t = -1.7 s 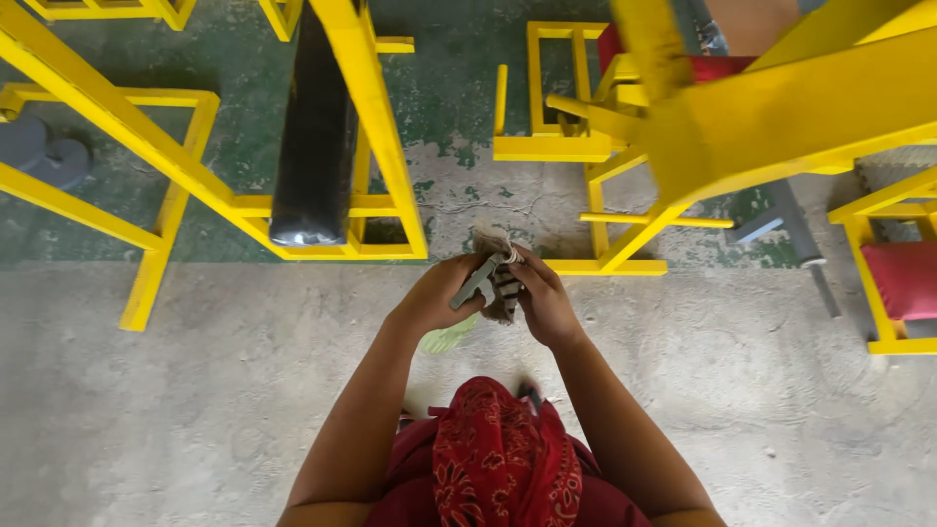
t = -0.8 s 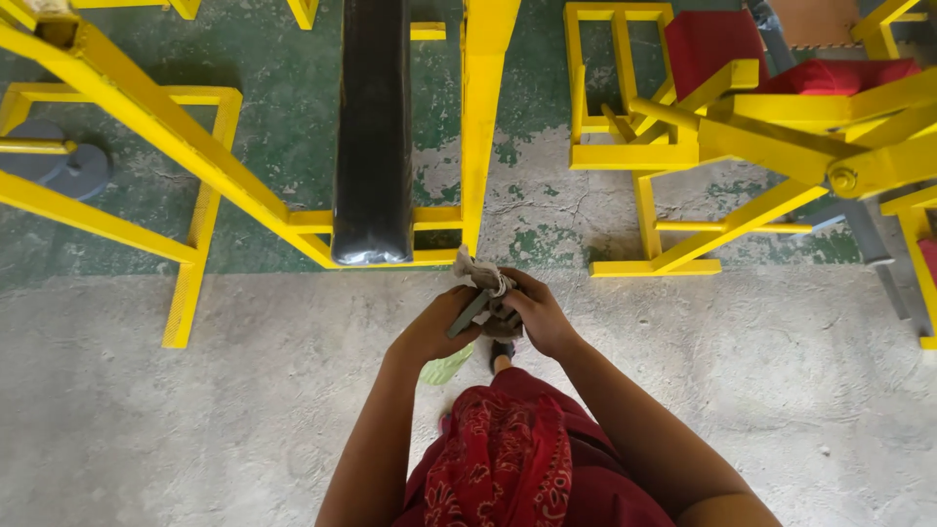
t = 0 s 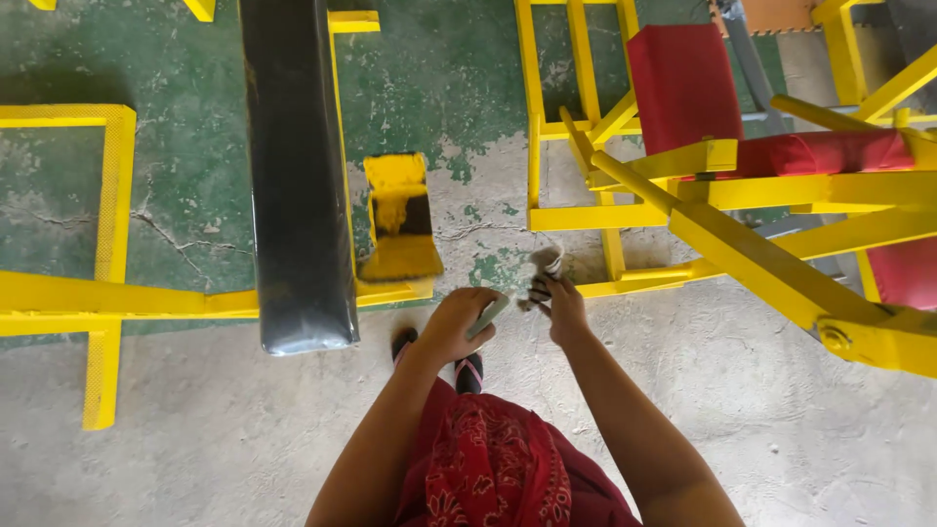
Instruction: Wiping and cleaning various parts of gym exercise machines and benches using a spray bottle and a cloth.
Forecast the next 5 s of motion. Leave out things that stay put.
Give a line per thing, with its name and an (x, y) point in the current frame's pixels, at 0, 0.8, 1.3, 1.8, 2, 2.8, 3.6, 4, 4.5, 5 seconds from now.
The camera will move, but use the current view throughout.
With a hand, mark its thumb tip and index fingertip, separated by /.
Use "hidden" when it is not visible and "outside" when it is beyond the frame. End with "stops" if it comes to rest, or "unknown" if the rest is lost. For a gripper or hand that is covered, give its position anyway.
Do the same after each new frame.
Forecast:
light green spray bottle: (483, 321) (486, 275) (485, 277) (478, 285) (467, 296) (396, 370) (280, 432) (212, 471) (226, 465) (246, 403)
black and white striped cloth: (543, 275) (592, 214) (533, 128) (532, 215) (488, 256) (442, 278) (409, 299) (230, 409) (374, 203) (405, 265)
left hand: (492, 332)/(500, 300) (493, 282)/(501, 256) (492, 283)/(501, 255) (487, 290)/(495, 261) (477, 306)/(483, 273) (410, 372)/(399, 340) (294, 439)/(292, 403) (227, 459)/(227, 427) (239, 463)/(239, 432) (259, 406)/(252, 374)
right hand: (548, 281)/(540, 276) (583, 239)/(592, 212) (534, 157)/(533, 133) (538, 235)/(532, 229) (500, 260)/(497, 261) (442, 258)/(431, 252) (401, 304)/(405, 288) (261, 405)/(249, 399) (362, 274)/(355, 241) (407, 304)/(409, 286)

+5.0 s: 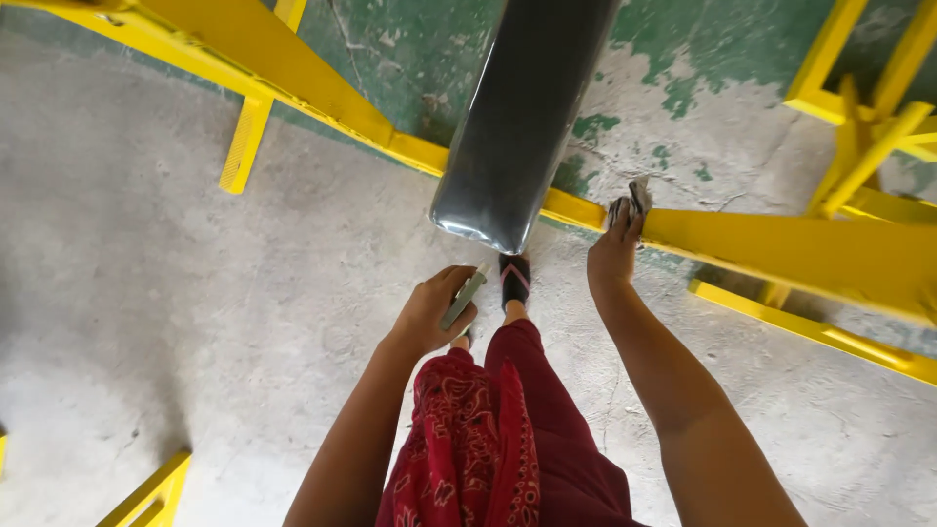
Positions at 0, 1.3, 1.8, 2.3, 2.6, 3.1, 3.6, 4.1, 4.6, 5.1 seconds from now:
light green spray bottle: (461, 302) (456, 272) (416, 296) (405, 303) (407, 301) (418, 285) (411, 310) (345, 360) (337, 352) (335, 285)
black and white striped cloth: (630, 206) (469, 231) (487, 154) (462, 104) (430, 187) (522, 136) (517, 223) (364, 335) (365, 324) (419, 145)
left hand: (473, 311)/(476, 273) (466, 278)/(456, 251) (429, 293)/(413, 264) (416, 296)/(398, 270) (419, 295)/(402, 269) (430, 279)/(417, 252) (420, 309)/(414, 273) (349, 370)/(344, 345) (344, 363)/(342, 337) (345, 286)/(350, 259)
right hand: (607, 249)/(619, 230) (493, 226)/(479, 220) (496, 189)/(478, 169) (474, 119)/(459, 111) (436, 210)/(422, 195) (543, 165)/(520, 145) (511, 252)/(507, 224) (378, 337)/(370, 319) (382, 324)/(373, 309) (416, 175)/(410, 154)

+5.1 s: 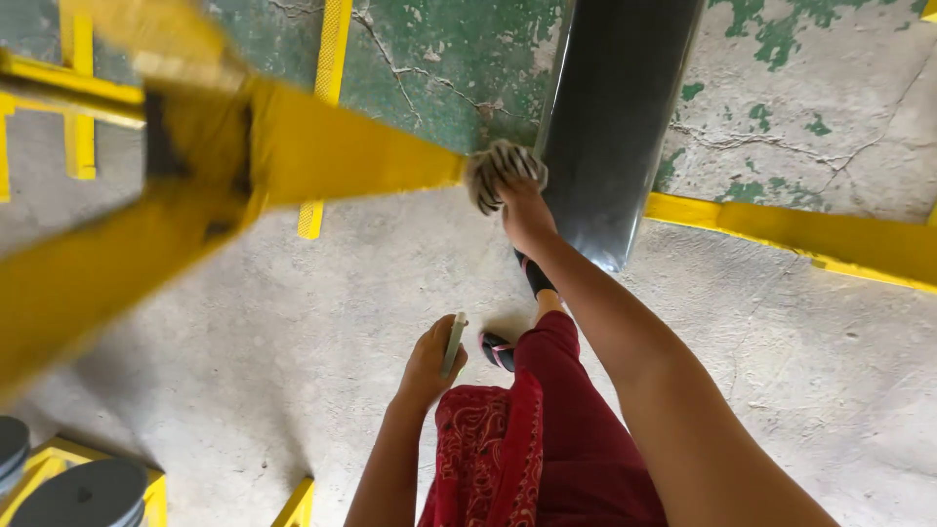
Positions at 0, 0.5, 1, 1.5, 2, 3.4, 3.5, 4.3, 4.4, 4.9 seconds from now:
light green spray bottle: (452, 347) (473, 283) (456, 303) (401, 370) (340, 417) (256, 400) (261, 375) (280, 261) (283, 260) (240, 273)
black and white striped cloth: (504, 173) (498, 165) (465, 170) (440, 181) (305, 237) (402, 166) (415, 167) (426, 139) (417, 141) (338, 117)
left hand: (463, 347)/(462, 317) (481, 287)/(479, 257) (463, 301)/(462, 271) (409, 361)/(409, 332) (355, 413)/(349, 390) (269, 401)/(259, 367) (272, 374)/(260, 340) (291, 257)/(278, 226) (291, 259)/(281, 227) (250, 283)/(244, 249)
right hand: (506, 205)/(495, 184) (507, 199)/(497, 178) (472, 173)/(461, 171) (444, 178)/(436, 175) (336, 267)/(309, 243) (412, 226)/(401, 195) (419, 218)/(420, 195) (421, 185)/(431, 177) (414, 186)/(425, 177) (340, 199)/(354, 174)

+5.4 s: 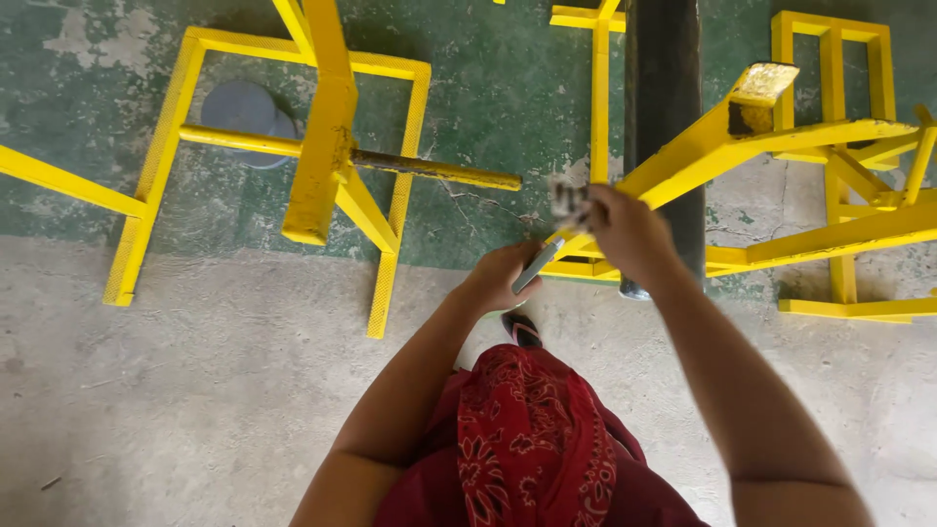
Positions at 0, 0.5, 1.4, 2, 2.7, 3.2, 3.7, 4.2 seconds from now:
light green spray bottle: (533, 271) (413, 281) (348, 241) (350, 235) (349, 234) (330, 260) (281, 291) (224, 262)
black and white striped cloth: (571, 205) (483, 177) (381, 171) (314, 150) (328, 1) (304, 160) (274, 229) (305, 133)
left hand: (538, 280)/(542, 255) (427, 275)/(427, 252) (353, 227)/(339, 207) (359, 227)/(335, 201) (359, 230)/(342, 202) (341, 253)/(330, 227) (293, 292)/(286, 268) (238, 255)/(236, 231)
right hand: (591, 210)/(585, 200) (499, 193)/(498, 174) (379, 157)/(391, 154) (339, 177)/(311, 153) (325, 23)/outside (305, 193)/(289, 167) (299, 221)/(292, 237) (308, 140)/(310, 141)

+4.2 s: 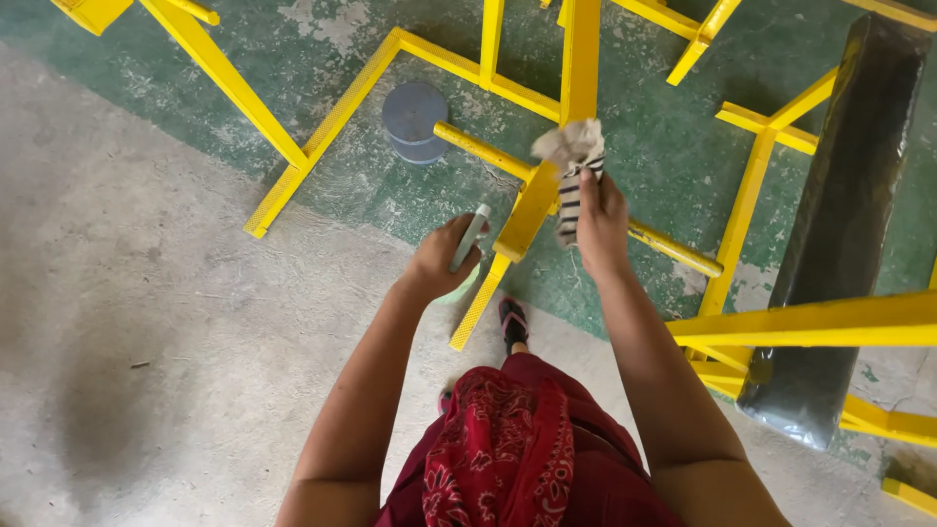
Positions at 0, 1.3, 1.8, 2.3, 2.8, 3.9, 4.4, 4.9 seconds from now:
light green spray bottle: (464, 255) (487, 151) (484, 162) (473, 172) (453, 179) (349, 155) (332, 146) (288, 137)
black and white striped cloth: (572, 170) outside (575, 57) (534, 169) (514, 213) (457, 149) (415, 108) (324, 96)
left hand: (478, 252)/(485, 232) (498, 157)/(505, 139) (493, 169)/(502, 143) (485, 174)/(495, 150) (466, 183)/(477, 153) (360, 154)/(374, 134) (345, 148)/(361, 133) (306, 135)/(327, 117)
right hand: (577, 177)/(568, 176) outside (564, 85)/(569, 62) (510, 193)/(517, 176) (499, 229)/(506, 224) (460, 120)/(475, 154) (435, 97)/(425, 124) (329, 90)/(330, 102)

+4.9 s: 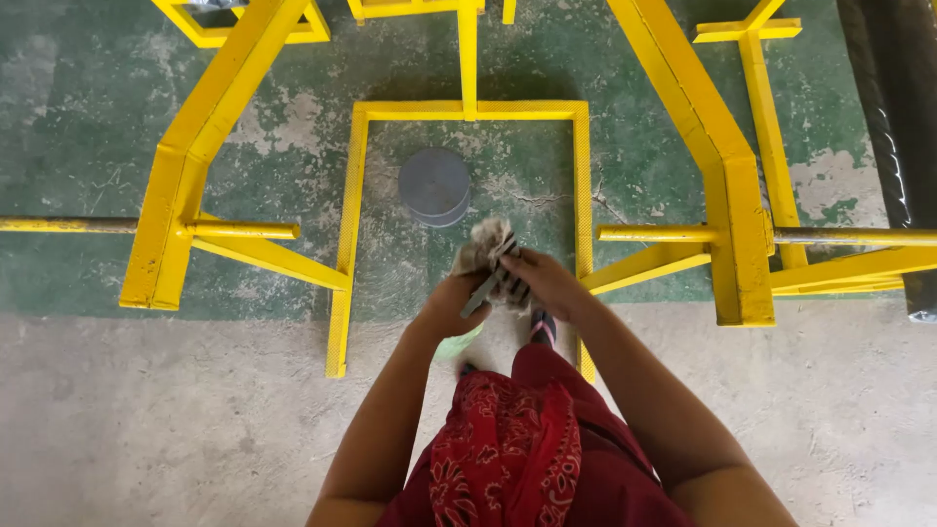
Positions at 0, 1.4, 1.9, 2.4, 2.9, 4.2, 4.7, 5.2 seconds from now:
light green spray bottle: (468, 316) (546, 153) (535, 134) (485, 80) (445, 34) outside outside outside
black and white striped cloth: (495, 261) outside outside (679, 44) outside outside outside outside
left hand: (485, 305)/(494, 275) (559, 158)/(557, 132) (544, 139)/(547, 115) (496, 87)/(507, 64) (457, 41)/(464, 18) outside outside outside
right hand: (506, 254)/(497, 260) (608, 7)/outside (629, 10)/outside (650, 78)/(695, 50) outside outside outside outside

